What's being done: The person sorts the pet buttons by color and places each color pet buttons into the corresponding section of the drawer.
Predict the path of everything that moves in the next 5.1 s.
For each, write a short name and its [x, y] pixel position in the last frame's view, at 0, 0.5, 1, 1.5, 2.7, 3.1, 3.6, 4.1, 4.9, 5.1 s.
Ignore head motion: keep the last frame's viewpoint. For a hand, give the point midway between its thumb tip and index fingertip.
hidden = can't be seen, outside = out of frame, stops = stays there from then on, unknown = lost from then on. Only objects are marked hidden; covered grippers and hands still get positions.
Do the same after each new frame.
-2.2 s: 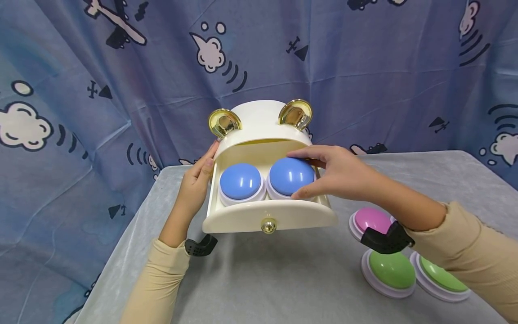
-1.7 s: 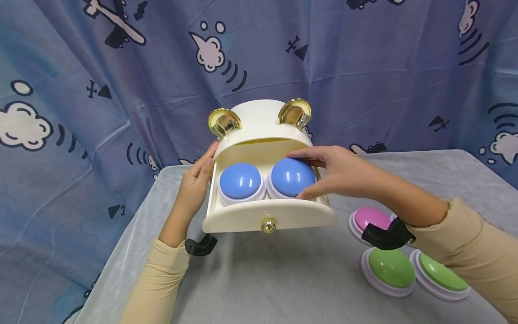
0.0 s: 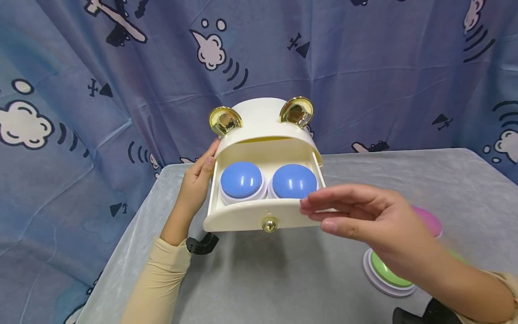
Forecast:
cream arched drawer with gold knob: [270, 201] [270, 201] [270, 201] [269, 200] [266, 179] [265, 169] [266, 163] [266, 158] stops
right hand: [325, 209] [288, 260] [274, 245] [274, 233] [269, 198] [269, 186] [269, 177] [268, 170] stops

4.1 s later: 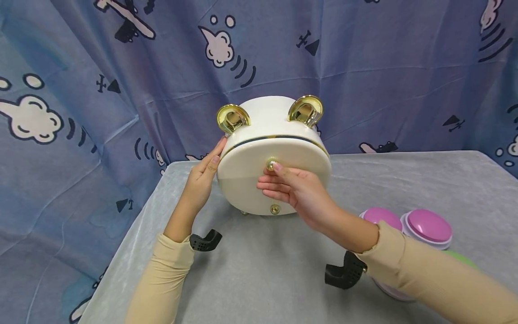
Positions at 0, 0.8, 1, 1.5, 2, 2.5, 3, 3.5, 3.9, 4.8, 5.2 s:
cream rectangular drawer with gold knob: [261, 186] [261, 186] [261, 186] [261, 186] [261, 186] [272, 184] [274, 188] [275, 195] [277, 201] [279, 210] [280, 214]
right hand: [276, 170] [275, 166] [275, 166] [277, 173] [277, 196] [280, 190] [279, 200] [281, 215] [284, 225] [284, 243] [285, 252]

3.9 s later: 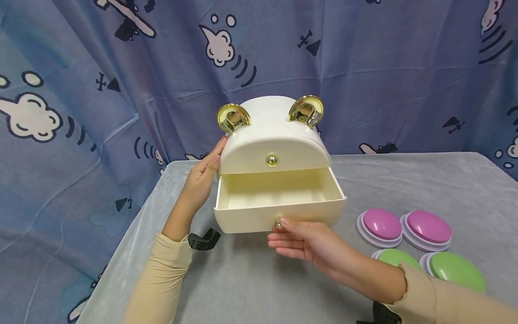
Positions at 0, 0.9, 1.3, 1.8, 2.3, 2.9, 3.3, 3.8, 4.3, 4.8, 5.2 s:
cream rectangular drawer with gold knob: [278, 202] [279, 211] [280, 214] [280, 219] stops
right hand: [284, 226] [284, 244] [285, 253] [286, 260] [284, 277] [364, 264] [399, 222] [400, 205] [398, 206] [392, 210] [391, 213]

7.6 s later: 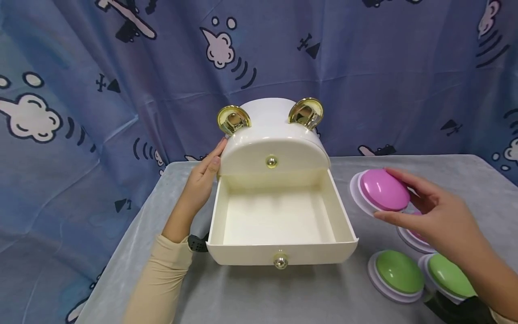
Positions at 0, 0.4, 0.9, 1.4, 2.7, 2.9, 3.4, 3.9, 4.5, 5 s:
pink pet button: [380, 193] [344, 185] [286, 192] [257, 202] [246, 223] stops
right hand: [388, 190] [353, 182] [294, 189] [264, 198] [253, 221] [254, 221] [282, 204] [359, 183] [407, 192] [434, 202]

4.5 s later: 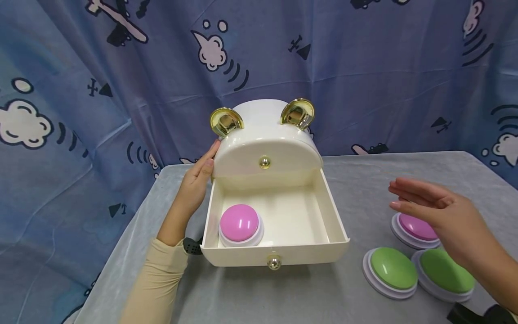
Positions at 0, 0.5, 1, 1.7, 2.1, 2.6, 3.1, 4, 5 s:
pink pet button: [417, 229] [417, 229] [417, 229] [418, 228] [419, 227] [412, 208] [380, 188] [336, 185] [297, 194]
right hand: [398, 189] [425, 199] [437, 207] [430, 216] [427, 221] [422, 201] [389, 183] [345, 183] [304, 193]

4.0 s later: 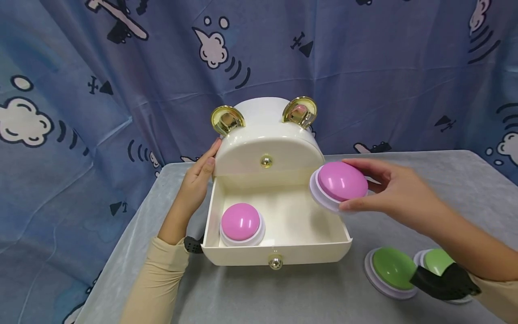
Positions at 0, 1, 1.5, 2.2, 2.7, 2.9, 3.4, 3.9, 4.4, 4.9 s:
pink pet button: [339, 185] [299, 194] [287, 207] [284, 215] stops
right hand: [347, 183] [306, 192] [292, 206] [290, 217] [291, 216] [292, 218] [293, 209] [303, 230] [300, 287] [292, 297]

